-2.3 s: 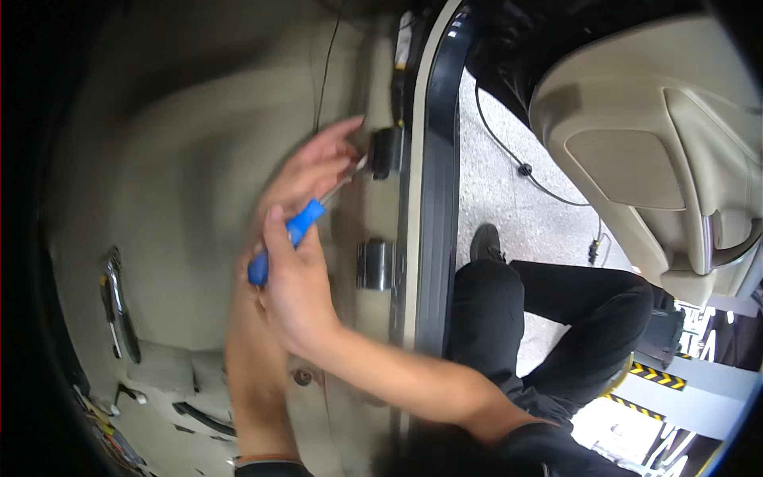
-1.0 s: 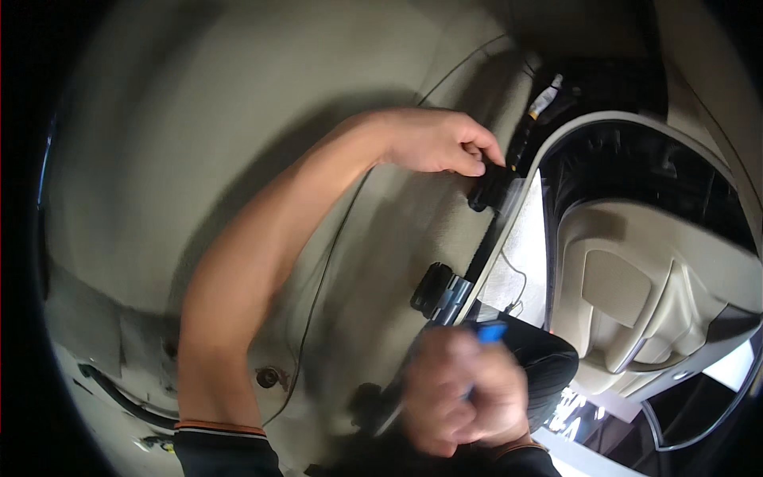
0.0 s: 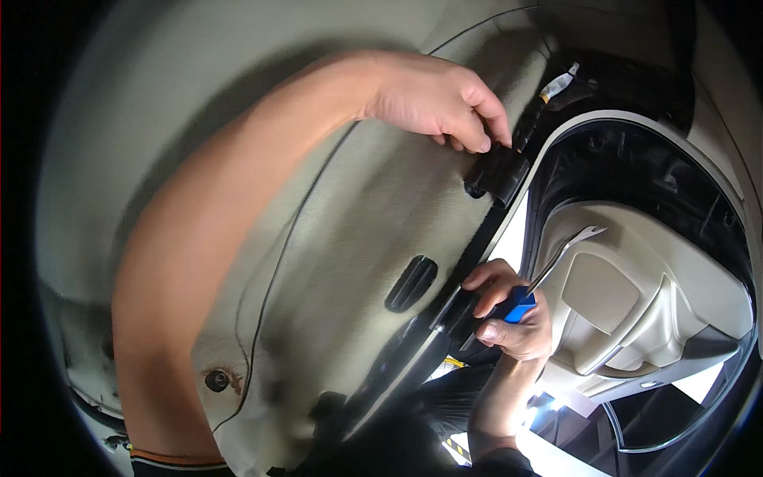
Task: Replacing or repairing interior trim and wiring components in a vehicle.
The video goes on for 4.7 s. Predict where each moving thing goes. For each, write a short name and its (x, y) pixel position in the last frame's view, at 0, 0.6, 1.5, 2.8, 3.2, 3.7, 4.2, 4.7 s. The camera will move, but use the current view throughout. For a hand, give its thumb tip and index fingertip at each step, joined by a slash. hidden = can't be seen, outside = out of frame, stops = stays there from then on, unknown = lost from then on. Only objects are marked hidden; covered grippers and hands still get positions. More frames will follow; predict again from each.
blue-handled trim pry tool: (522, 301) (520, 298) (519, 310) (459, 283) (427, 302) (449, 359) (283, 259) (283, 259)
thin black wire: (281, 253) (281, 253) (281, 253) (281, 253) (281, 253) (281, 253) (281, 253) (377, 80)
black plastic harness clip: (498, 173) (499, 174) (478, 165) (471, 147) (465, 139) (485, 157) (508, 182) (492, 180)
black plastic harness clip: (457, 312) (458, 311) (440, 296) stops
left hand: (487, 153)/(498, 151) (489, 151)/(498, 153) (476, 157)/(488, 145) (450, 167)/(485, 141) (441, 153)/(482, 121) (475, 182)/(515, 139) (516, 189)/(538, 161) (400, 70)/(390, 45)
right hand: (480, 343)/(474, 315) (479, 345)/(484, 314) (520, 321)/(491, 285) (507, 271)/(457, 288) (485, 268)/(439, 293) (458, 385)/(435, 366) (430, 361)/(446, 297) (505, 193)/(523, 162)

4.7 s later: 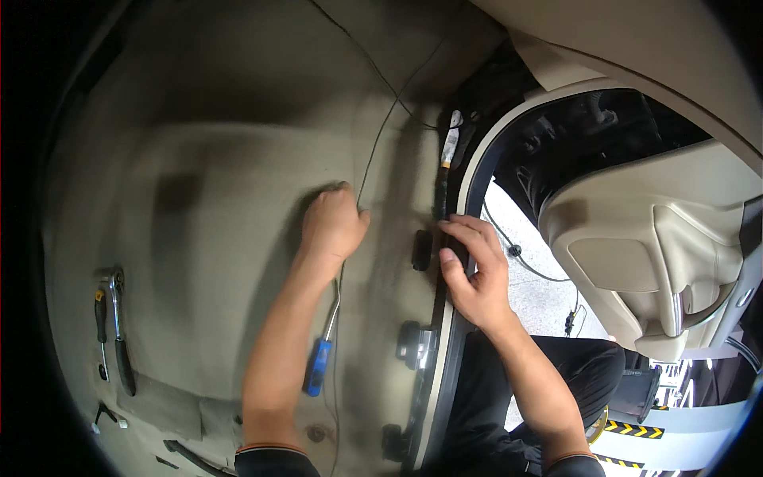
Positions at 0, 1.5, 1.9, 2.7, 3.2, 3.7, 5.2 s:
thin black wire: (358, 215) (439, 268) (440, 271) (435, 275) (425, 315) (425, 315) (372, 401)
left hand: (357, 209)/(342, 196) (434, 248)/(435, 221) (433, 260)/(437, 224) (422, 260)/(436, 227) (429, 278)/(435, 221) (428, 269)/(433, 221) (413, 363)/(405, 345)
right hand: (446, 255)/(446, 226) (437, 281)/(454, 228) (442, 281)/(453, 226) (443, 284)/(456, 229) (462, 307)/(469, 268) (429, 325)/(432, 320) (402, 308)/(410, 289)

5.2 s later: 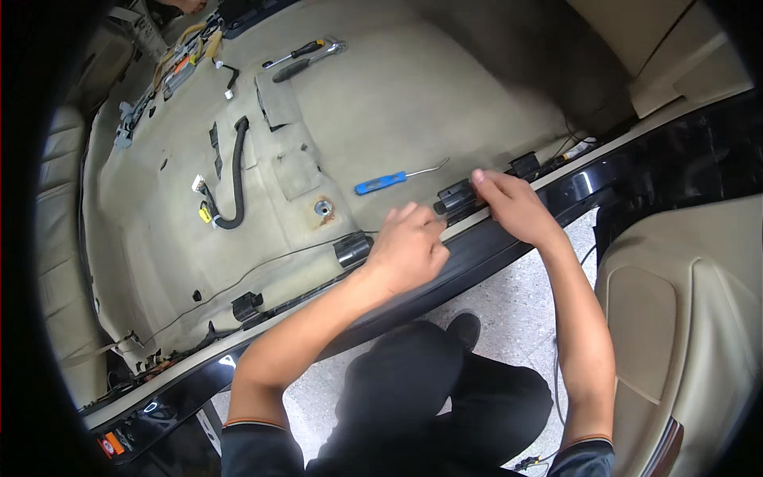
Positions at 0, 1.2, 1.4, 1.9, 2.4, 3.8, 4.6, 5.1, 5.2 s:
thin black wire: (379, 233) (343, 276) (353, 275) (309, 292) (267, 289) (206, 323) (188, 325) (185, 349) (187, 348)
left hand: (432, 243)/(442, 227) (334, 280)/(339, 275) (332, 291)/(342, 284) (304, 305)/(308, 290) (257, 288)/(260, 282) (263, 352)/(254, 339) (288, 367)/(261, 338) (282, 360)/(267, 340) (293, 371)/(285, 339)
right hand: (472, 175)/(483, 198) (390, 261)/(387, 255) (389, 264)/(390, 253) (394, 239)/(397, 235) (297, 312)/(301, 299) (295, 342)/(295, 326) (229, 321)/(230, 314) (211, 354)/(213, 354) (215, 356)/(217, 354)

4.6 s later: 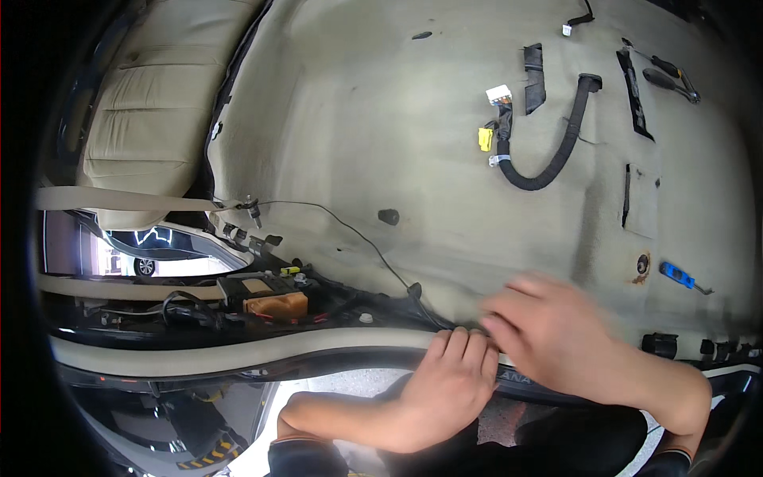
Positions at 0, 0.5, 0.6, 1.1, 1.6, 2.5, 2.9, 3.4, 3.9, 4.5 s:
thin black wire: (399, 280) (346, 286) (346, 284) (339, 263) (317, 265) (306, 247) stops
left hand: (484, 391)/(482, 347) (494, 390)/(490, 355) (489, 400)/(502, 360) (497, 393)/(490, 363) (493, 395)/(488, 365) (494, 391)/(497, 357) (488, 392)/(492, 355) (509, 430)/(495, 418) (512, 366)/(526, 307) (517, 372)/(527, 311)
right hand: (489, 328)/(493, 317) (381, 311)/(382, 311) (381, 313)/(384, 312) (349, 280)/(355, 270) (345, 272)/(336, 274) (325, 278)/(332, 281) (402, 234)/(389, 221) (363, 260)/(378, 253) (561, 233)/(553, 217) (662, 325)/(663, 305)

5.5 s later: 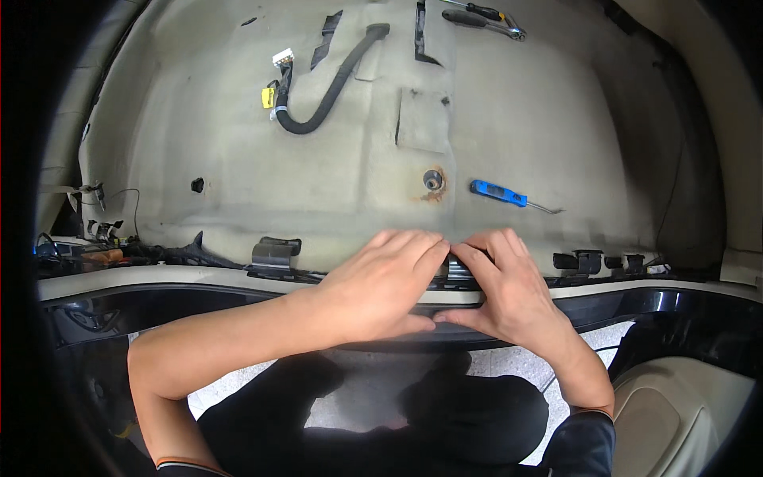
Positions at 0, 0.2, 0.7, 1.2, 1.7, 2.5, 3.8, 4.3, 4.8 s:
thin black wire: (136, 215) (136, 215) (136, 215) (136, 215) (136, 215) (136, 215) (629, 263) (642, 248) (641, 253)
black plastic harness clip: (579, 262) (579, 262) (567, 262) (558, 264) (572, 270) stops
left hand: (427, 320)/(444, 246) (428, 324)/(448, 249) (507, 316)/(532, 263) (516, 321)/(535, 265) (505, 323)/(525, 265) (513, 324)/(533, 268) (631, 273)/(627, 262) (652, 279)/(655, 272) (650, 284)/(657, 283)
right hand: (452, 314)/(458, 248) (457, 313)/(460, 250) (579, 248)/(579, 244) (547, 276)/(560, 259) (615, 286)/(610, 271) (626, 268)/(608, 264) (624, 320)/(593, 320) (622, 324)/(590, 329) (619, 319)/(593, 327)

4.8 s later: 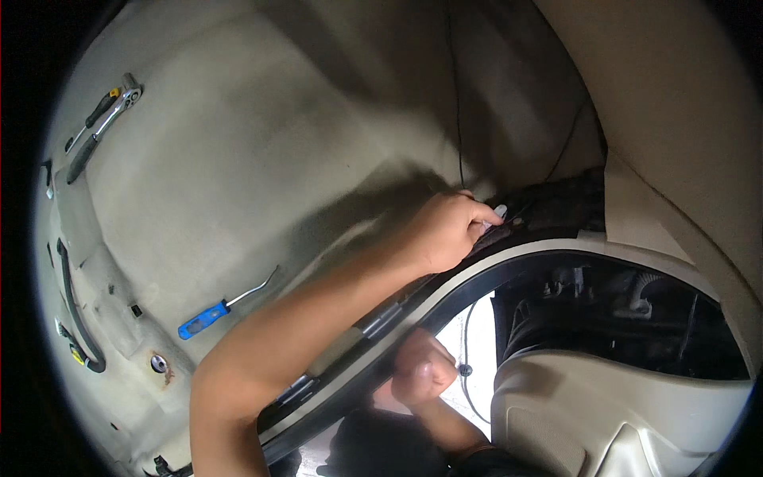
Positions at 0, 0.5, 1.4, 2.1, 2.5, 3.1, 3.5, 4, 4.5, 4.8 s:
thin black wire: (461, 176) (459, 184) (450, 172) (552, 110) (591, 127) hidden hidden hidden hidden hidden
left hand: (485, 231)/(498, 218) (486, 238)/(496, 230) (455, 172)/(431, 149) (550, 144)/(550, 132) (596, 155)/(597, 139) (596, 165)/(611, 163) (596, 168)/(614, 163) (601, 169)/(607, 162) (616, 181)/(620, 167) (612, 172)/(615, 165)
right hand: (421, 359)/(400, 368) (414, 363)/(398, 373) (405, 357)/(398, 371) (410, 349)/(393, 354) (423, 356)/(401, 356) (404, 352)/(383, 349) (404, 354)/(383, 351) (402, 358)/(380, 353) stops

